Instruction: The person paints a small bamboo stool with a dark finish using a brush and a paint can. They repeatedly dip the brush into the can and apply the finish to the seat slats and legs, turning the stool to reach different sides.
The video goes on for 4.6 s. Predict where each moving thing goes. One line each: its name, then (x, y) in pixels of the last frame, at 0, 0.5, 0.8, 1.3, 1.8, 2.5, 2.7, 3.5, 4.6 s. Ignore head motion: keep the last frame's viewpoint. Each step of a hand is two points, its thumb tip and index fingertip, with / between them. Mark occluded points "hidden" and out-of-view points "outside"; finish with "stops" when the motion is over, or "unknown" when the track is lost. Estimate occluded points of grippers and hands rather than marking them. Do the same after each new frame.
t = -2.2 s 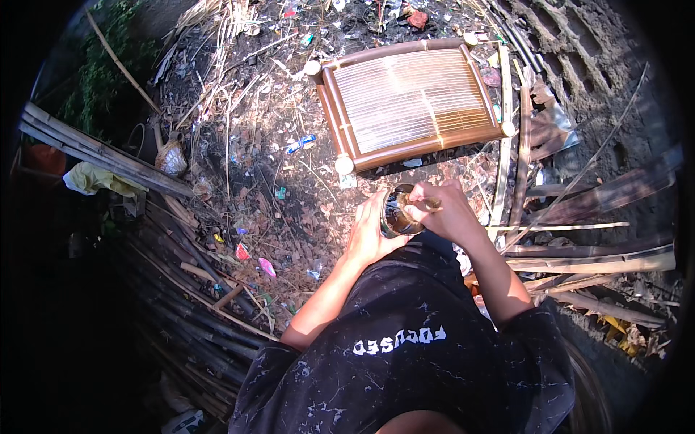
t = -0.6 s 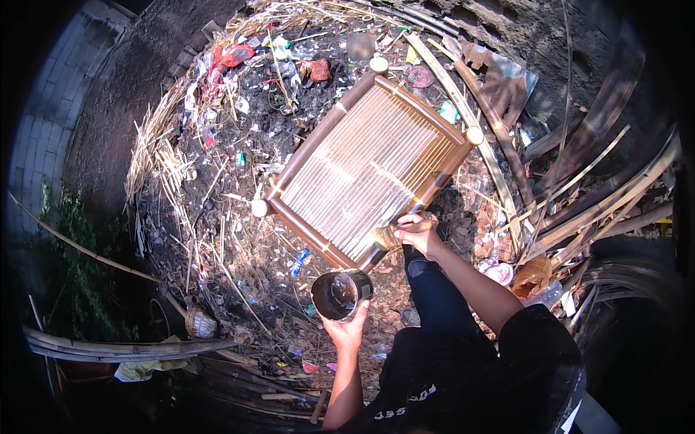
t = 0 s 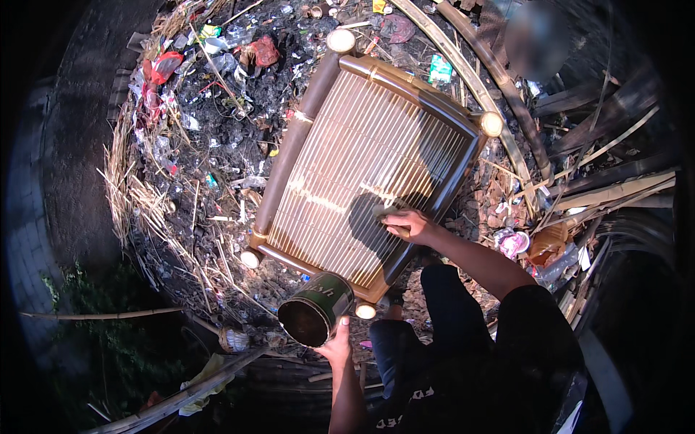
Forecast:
green metal paint can: (316, 309) (283, 315) (275, 314) (272, 318) (273, 306) (273, 313) (276, 315) (285, 310) (278, 314)
wooden-handled paintbrush: (391, 215) (377, 286) (387, 261) (392, 278) (430, 213) (379, 284) (383, 257) (395, 182) (337, 264)
left hand: (340, 317)/(302, 313) (307, 321)/(283, 314) (297, 320)/(278, 313) (293, 320)/(280, 318) (294, 312)/(275, 306) (294, 317)/(277, 313) (293, 318)/(277, 315) (315, 310)/(297, 304) (296, 313)/(272, 313)
right hand: (391, 226)/(386, 218) (376, 280)/(374, 275) (384, 276)/(383, 270) (393, 274)/(394, 267) (426, 214)/(429, 208) (377, 288)/(379, 280) (382, 258)/(382, 251) (395, 184)/(394, 179) (338, 269)/(333, 264)

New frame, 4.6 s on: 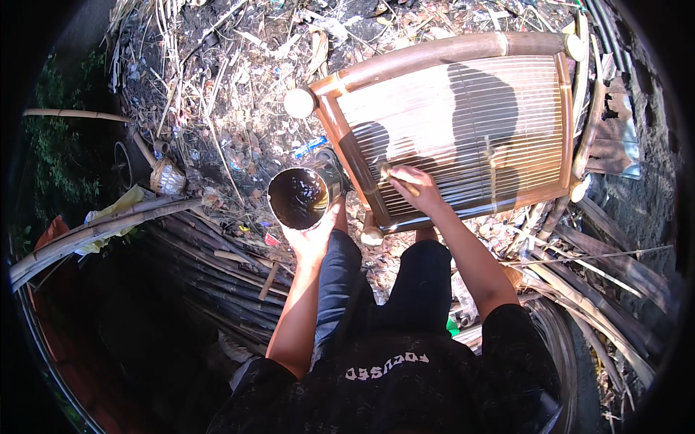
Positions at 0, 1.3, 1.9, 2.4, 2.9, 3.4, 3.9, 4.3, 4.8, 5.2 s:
green metal paint can: (304, 195) (360, 198) (431, 232) (487, 285) (475, 264) (426, 224) (366, 198) (371, 186) (332, 184) (299, 197)
wooden-handled paintbrush: (397, 179) (510, 156) (516, 220) (520, 300) (520, 311) (518, 209) (552, 126) (529, 129) (497, 154) (466, 132)
left hand: (334, 209)/(293, 188) (385, 226)/(345, 186) (443, 262)/(425, 210) (476, 309)/(481, 258) (462, 290)/(465, 235) (441, 261)/(410, 198) (392, 228)/(350, 188) (391, 213)/(353, 174) (361, 206)/(322, 183) (328, 214)/(291, 195)
right hand: (394, 185)/(393, 176) (509, 156)/(508, 149) (518, 217)/(516, 214) (505, 307)/(520, 292) (503, 321)/(516, 298) (529, 214)/(522, 203) (555, 125)/(556, 127) (528, 130)/(531, 127) (496, 151)/(500, 150) (449, 132)/(456, 127)

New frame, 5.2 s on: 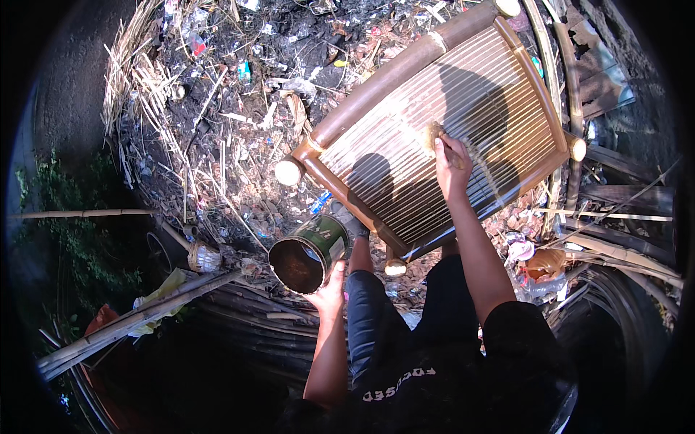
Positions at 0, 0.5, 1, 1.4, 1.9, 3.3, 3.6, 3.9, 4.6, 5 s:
green metal paint can: (308, 254) (299, 262) (299, 263) (293, 260) (301, 249) (330, 234) (318, 236) (311, 238) (315, 246) (356, 266)
wooden-handled paintbrush: (442, 143) (363, 179) (349, 166) (378, 211) (407, 131) (508, 56) (450, 64) (431, 94) (421, 158) (567, 179)
left hand: (337, 262)/(302, 254) (329, 268)/(290, 259) (328, 269)/(291, 262) (322, 268)/(286, 260) (320, 257)/(287, 248) (338, 248)/(327, 231) (346, 245)/(317, 232) (345, 245)/(304, 235) (348, 259)/(299, 239) (392, 292)/(314, 253)
right hand: (426, 151)/(431, 143) (369, 190)/(361, 183) (347, 171)/(346, 164) (378, 220)/(374, 210) (413, 124)/(415, 116) (505, 61)/(506, 55) (447, 58)/(448, 58) (426, 93)/(429, 89) (418, 158)/(422, 149) (582, 169)/(575, 163)

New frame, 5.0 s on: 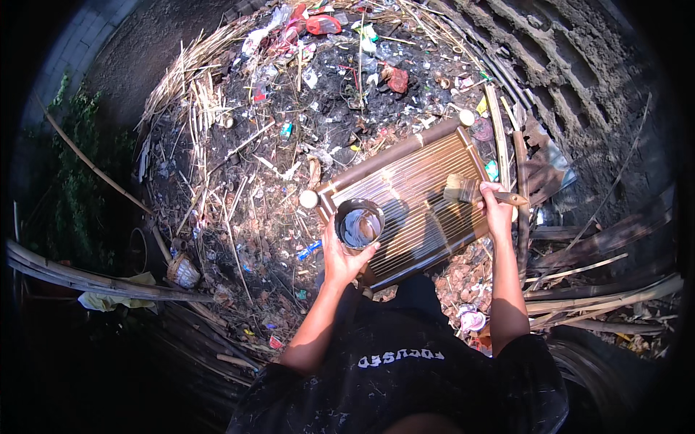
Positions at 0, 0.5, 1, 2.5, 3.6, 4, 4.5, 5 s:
green metal paint can: (359, 224) (406, 240) (408, 242) (308, 244) (311, 253) (301, 248) (304, 254) (309, 249)
wooden-handled paintbrush: (477, 193) (418, 227) (427, 234) (441, 152) (464, 144) (351, 200) (361, 230) (365, 239)
left hand: (376, 246)/(338, 213) (411, 267)/(389, 221) (410, 267)/(393, 219) (326, 254)/(298, 239) (328, 255)/(306, 250) (321, 253)/(296, 245) (325, 257)/(299, 251) (329, 256)/(301, 247)
right hand: (483, 184)/(481, 185) (408, 237)/(416, 226) (422, 245)/(422, 231) (441, 151)/(447, 147) (450, 149)/(456, 146) (353, 205)/(349, 197) (362, 230)/(360, 223) (374, 235)/(373, 228)

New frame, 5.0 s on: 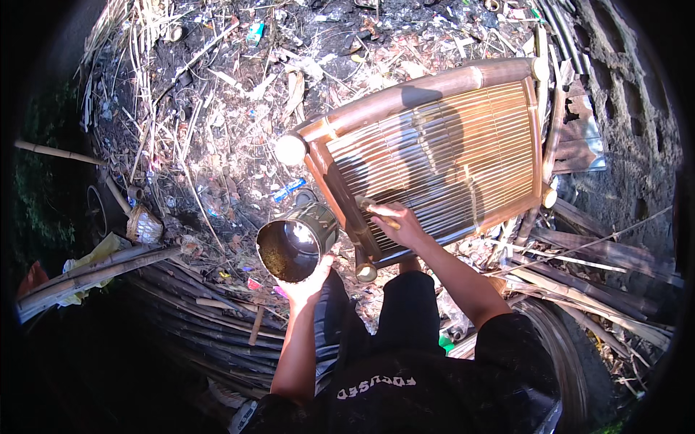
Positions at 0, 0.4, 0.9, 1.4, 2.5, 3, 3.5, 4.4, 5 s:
green metal paint can: (296, 243) (314, 240) (345, 238) (320, 232) (263, 269) (259, 279) (261, 280) (248, 274) (232, 257)
wooden-handled paintbrush: (376, 208) (479, 183) (443, 224) (391, 223) (340, 174) (331, 153) (358, 220) (356, 229) (391, 229)
left hand: (330, 258)/(285, 237) (350, 256)/(290, 229) (381, 262)/(346, 226) (350, 252)/(311, 230) (293, 277)/(257, 266) (286, 281)/(253, 274) (291, 284)/(258, 274) (278, 278)/(238, 268) (259, 265)/(232, 254)
right hand: (388, 205)/(387, 193) (475, 191)/(480, 183) (437, 234)/(442, 225) (397, 223)/(397, 216) (345, 186)/(342, 179) (328, 159)/(328, 150) (361, 228)/(355, 221) (354, 232)/(354, 226) (396, 225)/(398, 221)

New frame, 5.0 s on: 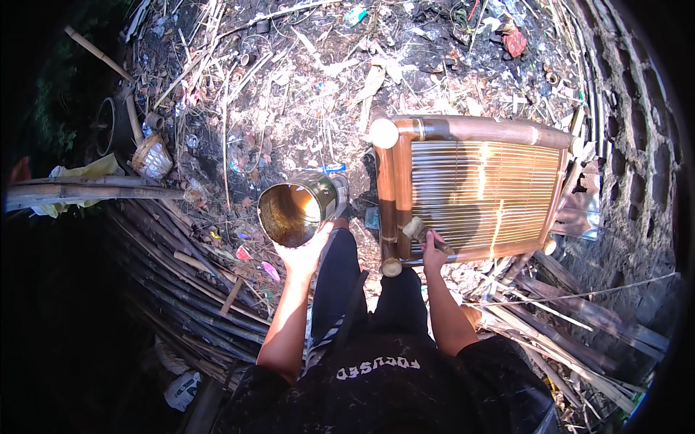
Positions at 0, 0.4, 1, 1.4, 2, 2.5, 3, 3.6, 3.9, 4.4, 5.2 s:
green metal paint can: (298, 209) (361, 256) (484, 341) (481, 348) (477, 341) (477, 339) (476, 339) (448, 344) (436, 354) (389, 373) (379, 389)
wooden-handled paintbrush: (424, 233) (465, 253) (507, 365) (496, 364) (495, 379) (499, 379) (497, 377) (477, 375) (462, 376) (415, 367) (406, 388)
left hand: (327, 226)/(296, 207) (392, 275)/(352, 243) (468, 354)/(489, 325) (466, 361)/(491, 334) (461, 355)/(485, 325) (462, 356)/(484, 320) (462, 353)/(484, 324) (442, 359)/(453, 328) (429, 369)/(436, 340) (390, 383)/(381, 362) (378, 398)/(375, 380)
right hand: (430, 231)/(430, 228) (470, 249)/(470, 246) (506, 366)/(512, 355) (490, 367)/(497, 356) (489, 382)/(495, 373) (493, 383)/(499, 374) (491, 381)/(498, 371) (470, 383)/(471, 372) (460, 379)/(460, 369) (434, 364)/(425, 361) (420, 387)/(413, 384)

